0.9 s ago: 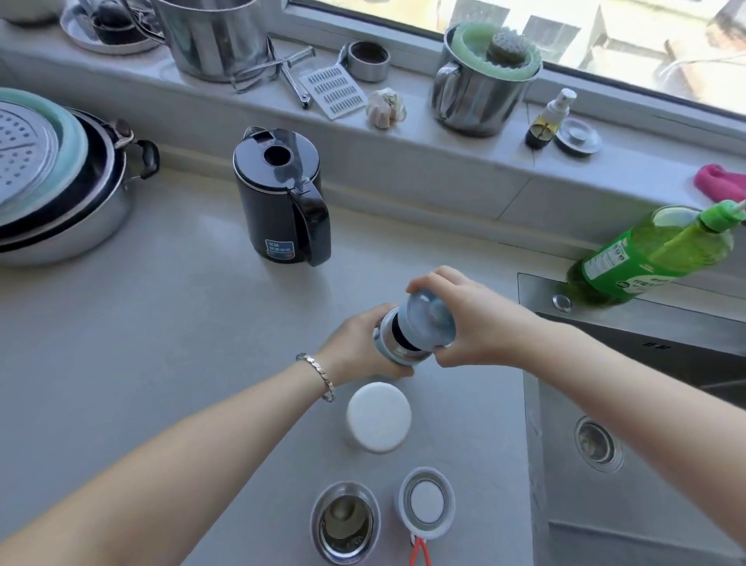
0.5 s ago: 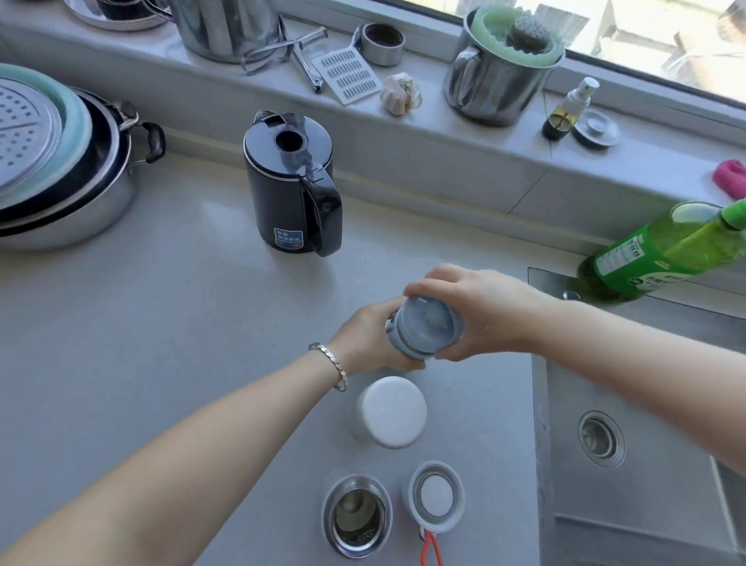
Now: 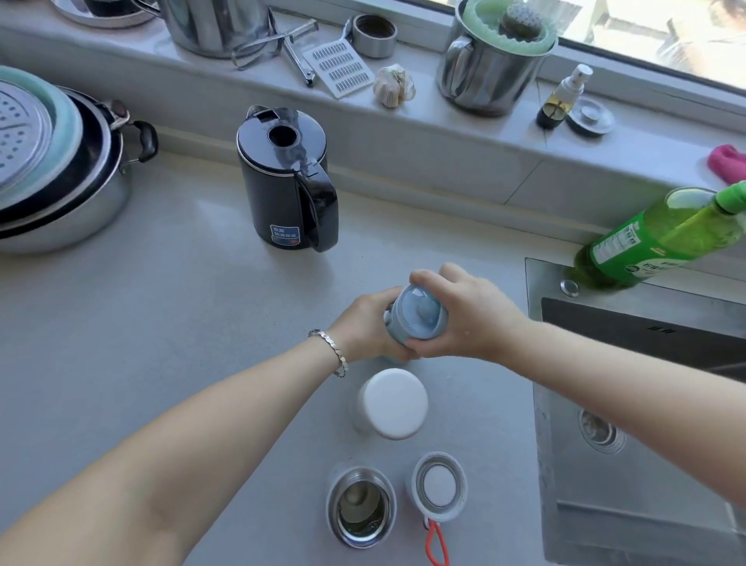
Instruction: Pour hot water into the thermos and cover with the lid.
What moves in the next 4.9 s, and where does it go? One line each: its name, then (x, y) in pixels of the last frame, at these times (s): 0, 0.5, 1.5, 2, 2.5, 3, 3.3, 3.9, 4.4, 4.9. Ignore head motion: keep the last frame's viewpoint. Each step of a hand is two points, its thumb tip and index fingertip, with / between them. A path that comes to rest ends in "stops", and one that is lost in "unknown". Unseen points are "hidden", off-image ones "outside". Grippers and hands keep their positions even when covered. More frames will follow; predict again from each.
white thermos lid with red loop: (438, 487) (438, 487) (438, 487) (438, 487) (446, 502) (422, 523) (411, 523) (396, 514) (395, 515) (398, 525)
left hand: (419, 353)/(424, 308) (420, 348)/(428, 304) (414, 349)/(420, 310) (327, 362)/(340, 309) (386, 558)/(349, 459) (414, 544)/(401, 480) (401, 542)/(393, 476) (407, 557)/(402, 477) (394, 543)/(401, 477) (388, 536)/(400, 464)
right hand: (408, 345)/(413, 286) (399, 328)/(431, 279) (417, 340)/(407, 285) (481, 423)/(462, 355) (435, 536)/(440, 458) (425, 555)/(390, 471) (430, 550)/(371, 493) (405, 552)/(375, 469) (394, 553)/(379, 469) outside/(381, 477)

